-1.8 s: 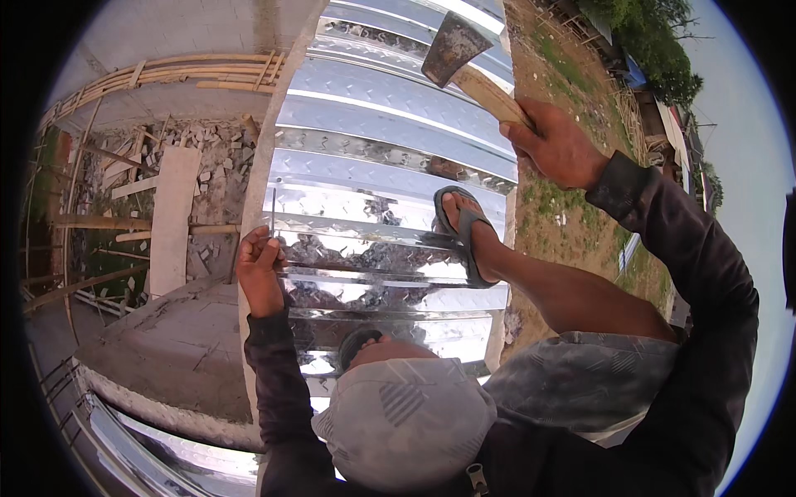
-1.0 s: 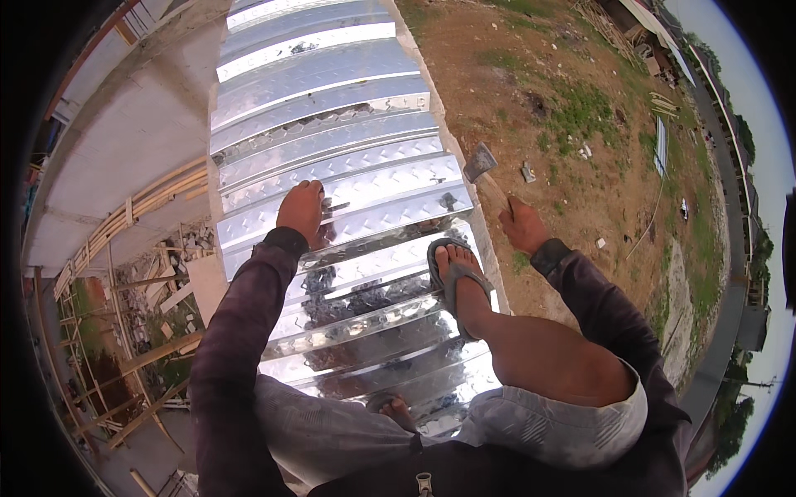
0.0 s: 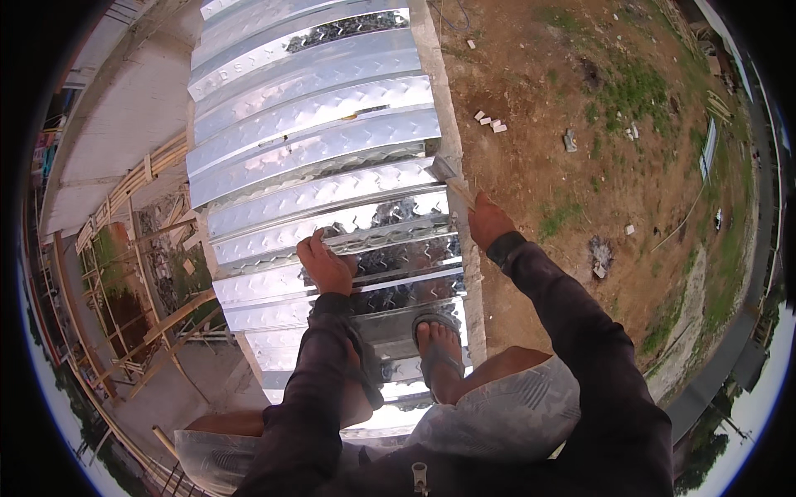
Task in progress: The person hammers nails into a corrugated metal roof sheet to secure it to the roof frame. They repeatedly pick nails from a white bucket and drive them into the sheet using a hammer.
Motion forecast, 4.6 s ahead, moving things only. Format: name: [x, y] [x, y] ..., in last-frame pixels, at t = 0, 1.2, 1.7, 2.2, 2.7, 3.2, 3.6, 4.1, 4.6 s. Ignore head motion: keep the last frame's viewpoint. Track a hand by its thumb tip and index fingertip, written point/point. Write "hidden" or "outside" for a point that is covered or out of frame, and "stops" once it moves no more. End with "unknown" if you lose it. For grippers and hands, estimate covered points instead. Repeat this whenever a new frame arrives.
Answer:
hatchet-style hammer with wooden handle: [454, 181] [470, 194] [464, 212] [475, 211] [503, 223] [471, 215] [464, 213] [498, 241] [470, 217]
left hand: [327, 249]/[322, 230] [438, 196]/[442, 193] [437, 201]/[443, 195] [436, 198]/[447, 196] stops
right hand: [470, 208]/[480, 202] [484, 230]/[493, 222] [484, 248]/[492, 235] [491, 253]/[499, 238] [489, 250]/[501, 239] [483, 247]/[493, 227] [485, 253]/[493, 238] [484, 257]/[492, 242] [489, 253]/[495, 238]

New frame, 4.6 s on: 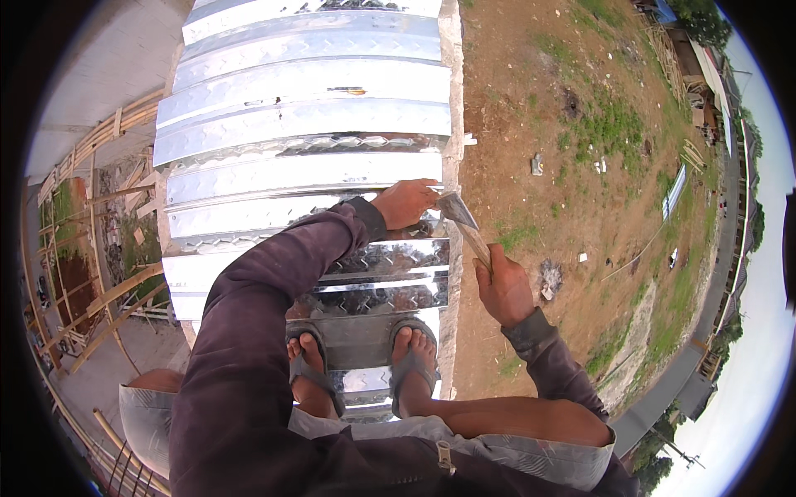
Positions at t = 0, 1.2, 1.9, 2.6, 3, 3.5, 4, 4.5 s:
hatchet-style hammer with wooden handle: [464, 224] [466, 210] [691, 253] [519, 145] [490, 158] [627, 141] [723, 279] [630, 284]
left hand: [424, 203]/[436, 202] [396, 194]/[405, 190] [388, 184]/[397, 178] [390, 189]/[396, 184] [386, 185]/[396, 179] [385, 185]/[393, 181] [391, 181]/[397, 176] [400, 179]/[405, 173]
right hand: [479, 264]/[487, 250] [484, 255]/[491, 245] [606, 252]/[587, 218] [509, 224]/[521, 211] [487, 226]/[501, 210] [537, 217]/[544, 202] [601, 248]/[611, 207] [545, 260]/[556, 236]

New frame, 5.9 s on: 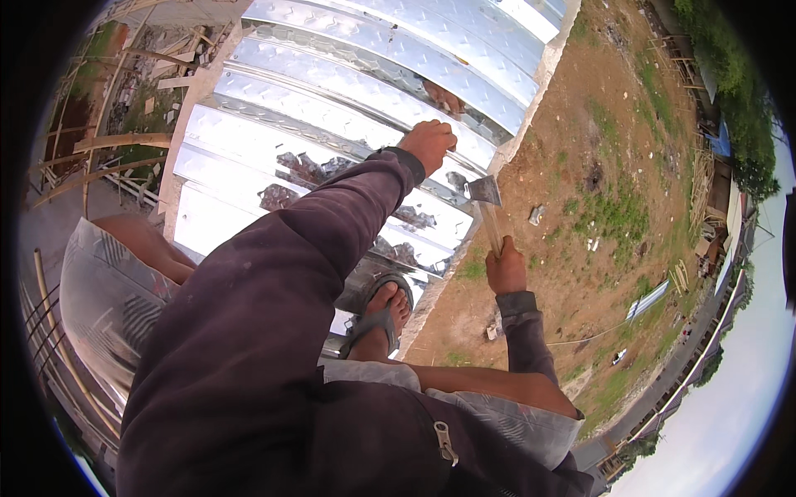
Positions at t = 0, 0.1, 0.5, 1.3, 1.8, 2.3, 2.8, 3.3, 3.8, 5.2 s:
hatchet-style hammer with wooden handle: [488, 209] [508, 182] [512, 190] [490, 208] [505, 200] [509, 176] [505, 146] [495, 166] [509, 248] [491, 208]
left hand: [442, 151]/[451, 150] [436, 150]/[443, 148] [434, 141]/[442, 138] [434, 154]/[443, 151] [472, 174]/[486, 166] [377, 445]/[389, 438] [192, 351]/[189, 346] [185, 338]/[182, 332] [347, 116]/[354, 116] [438, 180]/[436, 178]
right hand: [495, 252]/[507, 244] [501, 234]/[513, 227] [508, 222]/[518, 221] [488, 252]/[498, 245] [485, 238]/[492, 237] [500, 214]/[510, 214] [501, 196]/[510, 195] [487, 206]/[496, 208] [476, 266]/[480, 264] [479, 239]/[486, 238]

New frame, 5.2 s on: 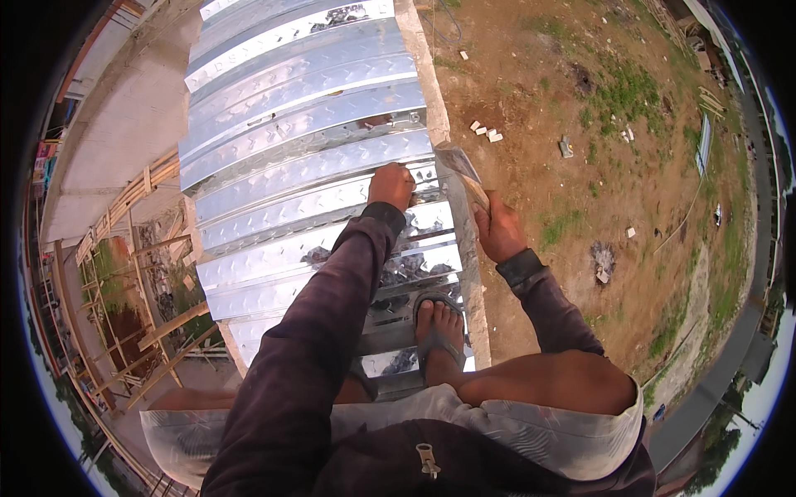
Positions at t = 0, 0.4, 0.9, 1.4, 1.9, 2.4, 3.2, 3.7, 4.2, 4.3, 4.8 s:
hatchet-style hammer with wooden handle: [466, 178] [473, 171] [457, 185] [482, 163] [501, 177] [444, 138] [442, 141] [457, 131] [453, 122] [448, 117] [441, 127]
steel nail: hidden hidden hidden hidden [422, 141] [411, 127] [395, 135] [409, 133] [416, 133] [414, 131] [424, 134]
left hand: [414, 187]/[411, 187] [412, 182]/[413, 186] [415, 180]/[416, 186] [406, 175]/[403, 177] [413, 140]/[413, 135] [413, 134]/[411, 125] [401, 130]/[401, 127] [412, 134]/[414, 135] [422, 137]/[422, 136] [420, 136]/[418, 135] [424, 141]/[425, 134]
right hand: [474, 212]/[483, 206] [478, 201]/[488, 192] [477, 208]/[486, 197] [481, 193]/[490, 187] [492, 210]/[497, 207] [463, 172]/[473, 167] [460, 172]/[472, 168] [468, 171]/[479, 165] [472, 164]/[484, 157] [467, 159]/[480, 153] [460, 166]/[471, 162]

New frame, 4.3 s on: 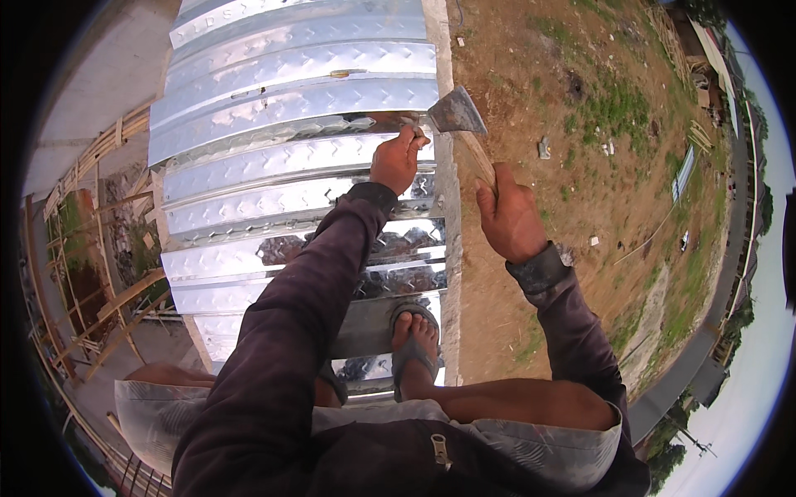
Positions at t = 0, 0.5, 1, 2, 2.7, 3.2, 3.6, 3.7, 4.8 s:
hatchet-style hammer with wooden handle: [466, 134] [456, 142] [500, 153] [419, 159] [452, 140] [467, 132] [444, 142] [436, 141] [438, 141]
white bucket of nails: hidden hidden hidden hidden outside [302, 496] [153, 421] [119, 354] [190, 301]
steel nail: [417, 133] [427, 138] [438, 138] hidden hidden hidden hidden hidden hidden
left hand: [422, 140]/[420, 138] [426, 146]/[428, 139] [423, 148]/[432, 141] [128, 222]/[130, 205] outside [306, 493]/outside [194, 448]/[189, 454] [174, 404]/[168, 404] [211, 259]/[210, 251]
right hand: [479, 185]/[493, 180] [469, 190]/[480, 186] [480, 194]/[492, 187] [427, 205]/[436, 201] [477, 133]/[474, 118] [487, 148]/[471, 127] [468, 167]/[464, 146] [464, 171]/[463, 154] [455, 178]/[463, 164]

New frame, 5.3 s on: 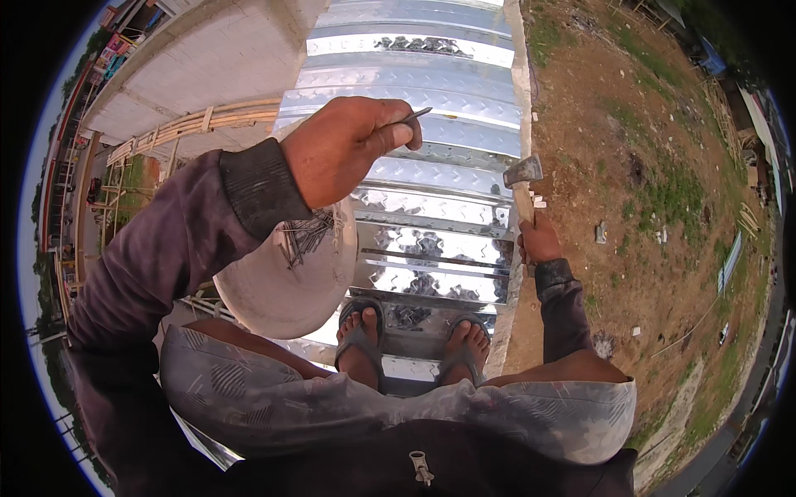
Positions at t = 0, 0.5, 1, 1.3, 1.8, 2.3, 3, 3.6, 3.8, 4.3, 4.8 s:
hatchet-style hammer with wooden handle: [522, 189] [553, 218] [551, 205] [539, 173] [521, 181] [522, 165] [514, 165] [520, 183] [532, 177] [541, 165] [584, 172]
steel nail: [414, 116] [491, 161] [493, 174] [492, 177] [496, 181] [496, 182] [495, 181] [501, 184] [503, 185] hidden hidden
left hand: [402, 139]/[404, 150] [496, 169]/[501, 158] [494, 180]/[495, 180] [497, 183]/[497, 182] [501, 185]/[494, 188] [496, 185]/[496, 183] [496, 185]/[496, 183] [499, 187]/[498, 186] [500, 188]/[500, 184] [466, 203]/[463, 192] [467, 202]/[461, 192]
right hand: [519, 223]/[522, 222] [543, 253]/[542, 253] [542, 240]/[544, 244] [546, 218]/[555, 214] [532, 219]/[540, 213] [533, 210]/[544, 203] [531, 209]/[543, 204] [533, 219]/[544, 214] [535, 217]/[547, 212] [543, 213]/[551, 197] [546, 213]/[560, 193]

